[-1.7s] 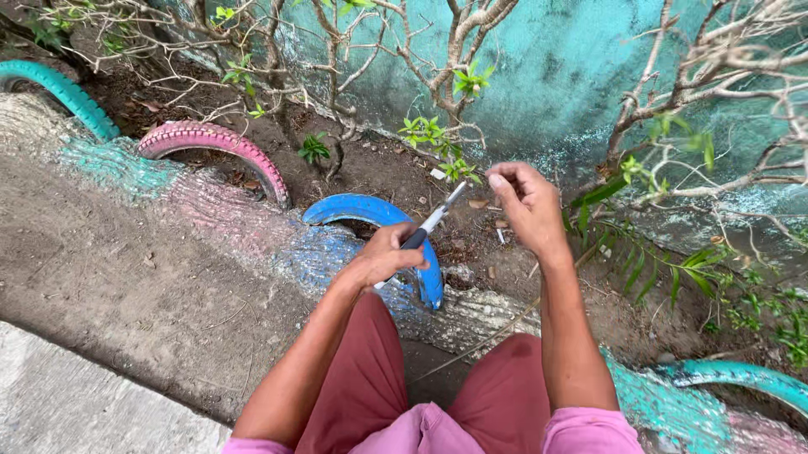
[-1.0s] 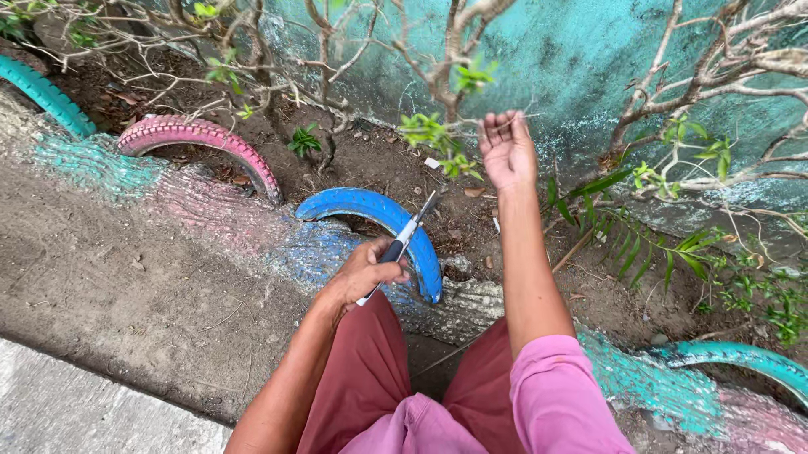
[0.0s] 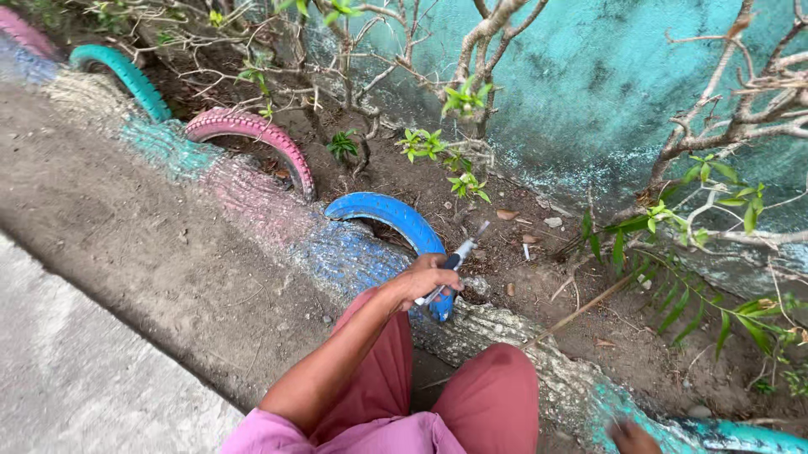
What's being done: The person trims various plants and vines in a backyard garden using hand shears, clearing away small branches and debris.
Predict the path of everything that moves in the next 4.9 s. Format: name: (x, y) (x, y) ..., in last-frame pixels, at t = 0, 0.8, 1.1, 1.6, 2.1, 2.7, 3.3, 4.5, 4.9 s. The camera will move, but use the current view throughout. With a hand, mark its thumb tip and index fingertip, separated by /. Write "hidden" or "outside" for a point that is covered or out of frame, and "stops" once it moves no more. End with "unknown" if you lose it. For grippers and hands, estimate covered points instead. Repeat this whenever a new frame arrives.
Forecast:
pruning shears with gray and black handles: (453, 261) (353, 158) (350, 137) (356, 140) (339, 153) (343, 179) (283, 159) (259, 64) (278, 97)
small forked pale twig: hidden hidden hidden (421, 19) (410, 63) hidden hidden hidden hidden
long branching dry twig: hidden hidden hidden hidden hidden hidden (266, 44) (299, 96) (322, 132)
left hand: (460, 282)/(456, 279) (365, 183)/(360, 187) (344, 167)/(333, 161) (343, 167)/(343, 167) (328, 174)/(330, 168) (331, 200)/(323, 190) (278, 173)/(272, 167) (250, 79)/(253, 85) (265, 115)/(264, 114)
right hand: (595, 380)/(595, 379) (402, 155)/(397, 133) (395, 21)/(398, 17) (419, 4)/(411, 27) (413, 58)/(410, 58) (524, 357)/(523, 342) (313, 63)/(294, 80) (294, 69)/(287, 85) (309, 119)/(313, 130)

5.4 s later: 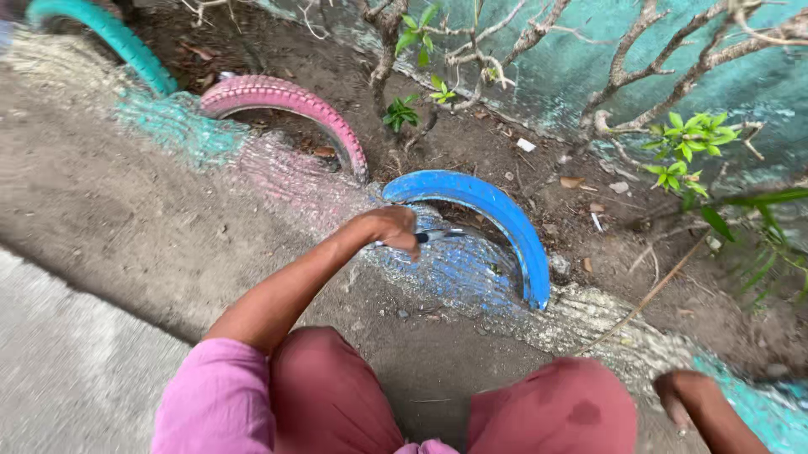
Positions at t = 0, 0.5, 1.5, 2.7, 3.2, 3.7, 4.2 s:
pruning shears with gray and black handles: (422, 237) (416, 199) (391, 155) (414, 172) (450, 171) (453, 175) (440, 157)
left hand: (414, 259)/(403, 242) (438, 220)/(428, 207) (376, 171)/(369, 153) (390, 193)/(390, 168) (422, 192)/(415, 175) (438, 199)/(428, 179) (421, 188)/(414, 156)
right hand: (629, 381)/(633, 381) (521, 252)/(513, 233) outside (584, 42)/(567, 50) (561, 358)/(572, 365) (617, 124)/(617, 109) (655, 58)/(708, 14)

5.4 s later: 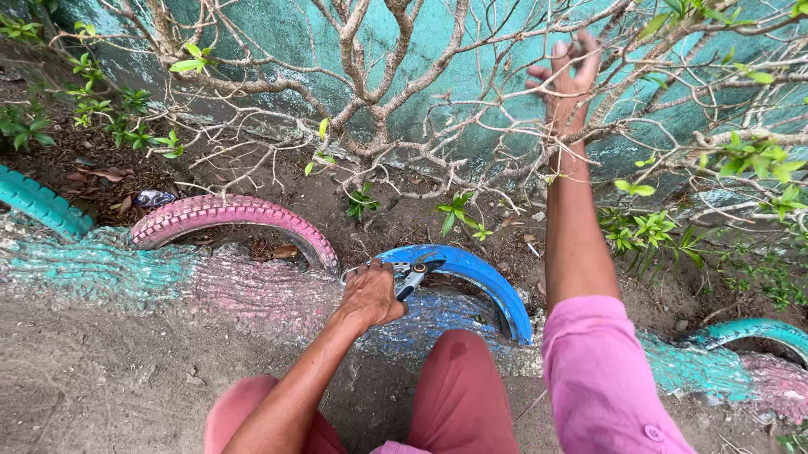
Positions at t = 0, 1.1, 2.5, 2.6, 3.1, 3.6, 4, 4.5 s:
pruning shears with gray and black handles: (407, 275) (380, 276) (265, 269) (261, 264) (257, 261) (261, 313) (245, 315) (246, 329)
thin crooked bare twig: hidden hidden hidden hidden (170, 186) (204, 205) (168, 211) hidden
left hand: (399, 307)/(383, 275) (382, 299)/(364, 290) (268, 289)/(262, 287) (263, 286)/(256, 284) (263, 286)/(256, 282) (276, 333)/(271, 320) (257, 341)/(254, 323) (260, 358)/(254, 329)
right hand: (572, 43)/(577, 35) (450, 302)/(443, 290) (159, 181)/(164, 150) (169, 187)/(168, 151) (219, 183)/(216, 173) (204, 152)/(201, 172) (171, 190)/(156, 167) (278, 280)/(278, 268)

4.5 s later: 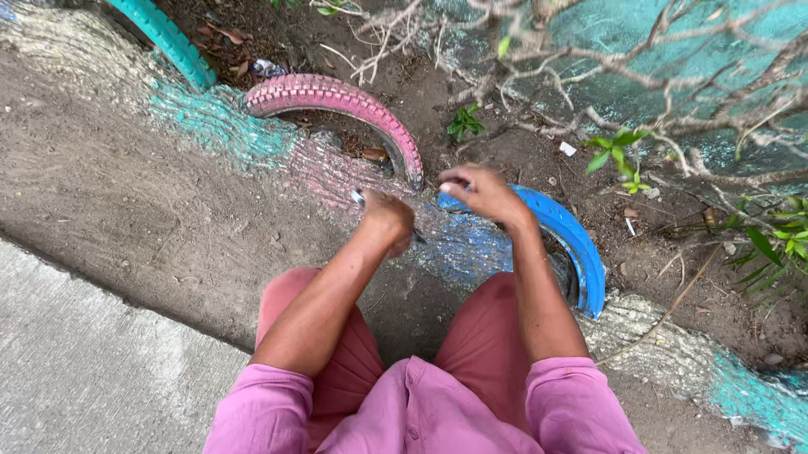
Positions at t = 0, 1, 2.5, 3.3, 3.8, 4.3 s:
pruning shears with gray and black handles: (391, 219) (237, 168) (472, 188) (508, 179) (477, 184) (447, 158)
left hand: (395, 250)/(395, 222) (289, 200)/(283, 151) (464, 218)/(449, 180) (496, 202)/(492, 168) (470, 202)/(470, 172) (437, 182)/(436, 150)
right hand: (445, 192)/(443, 179) (456, 287)/(450, 277) (498, 255)/(490, 245) (547, 235)/(547, 230) (482, 186)/(499, 176) (475, 196)/(486, 186)

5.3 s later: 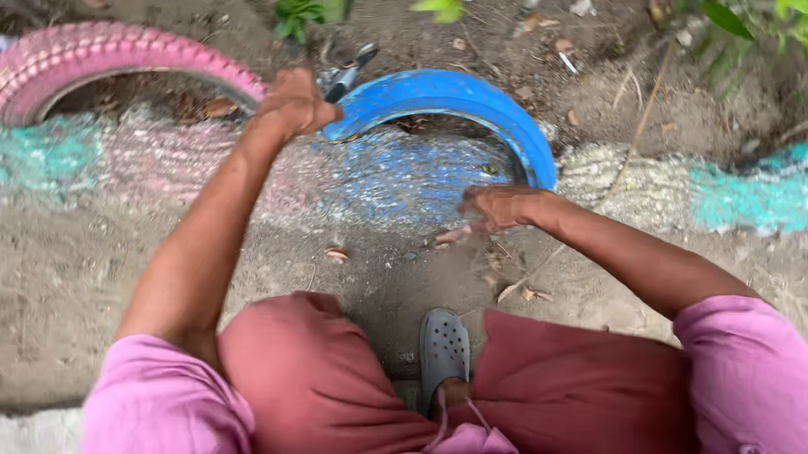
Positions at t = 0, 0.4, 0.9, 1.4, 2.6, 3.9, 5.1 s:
pruning shears with gray and black handles: (338, 79) (339, 157) (339, 168) (335, 136) (199, 162) (178, 148) (154, 134)
small handful of dry leaves and sticks: (462, 231) (493, 247) (493, 247) (493, 247) hidden hidden hidden
clump of brown dead leaves: (208, 107) (208, 107) (208, 107) (208, 107) (208, 107) (238, 102) (226, 85)
left hand: (339, 115)/(307, 94) (334, 186)/(319, 161) (334, 203)/(319, 193) (339, 169)/(309, 162) (217, 184)/(188, 168) (182, 186)/(158, 142) (166, 180)/(136, 132)
right hand: (473, 229)/(464, 210) (440, 135)/(455, 109) (425, 100)/(435, 83) (463, 216)/(457, 214) (445, 176)/(425, 166) (302, 113)/(292, 107) (220, 85)/(242, 60)

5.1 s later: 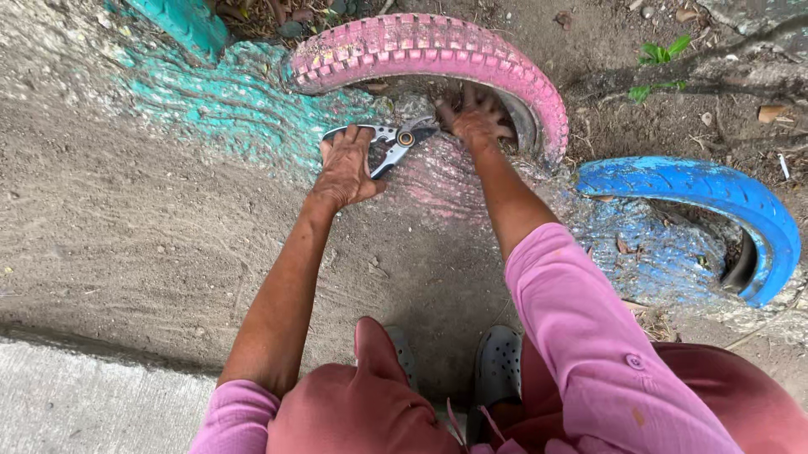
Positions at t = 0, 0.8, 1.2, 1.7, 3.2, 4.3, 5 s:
pruning shears with gray and black handles: (389, 143) (370, 128) (406, 142) (512, 154) (425, 87) outside (431, 23)
clump of brown dead leaves: (462, 113) (486, 103) (607, 288) (648, 395) (648, 395) (648, 395) hidden
bunch of dry leaves and twigs: hidden hidden hidden hidden outside (570, 112) hidden
left hand: (383, 191)/(370, 131) (374, 171)/(352, 129) (402, 182)/(393, 139) (492, 198)/(486, 161) (437, 139)/(436, 119) (530, 48)/(501, 43) (453, 81)/(437, 69)
right hand: (442, 102)/(466, 82) (471, 117)/(477, 113) (593, 278)/(571, 259) (586, 246)/(576, 226) outside (583, 82)/(573, 63) (600, 192)/(588, 175)

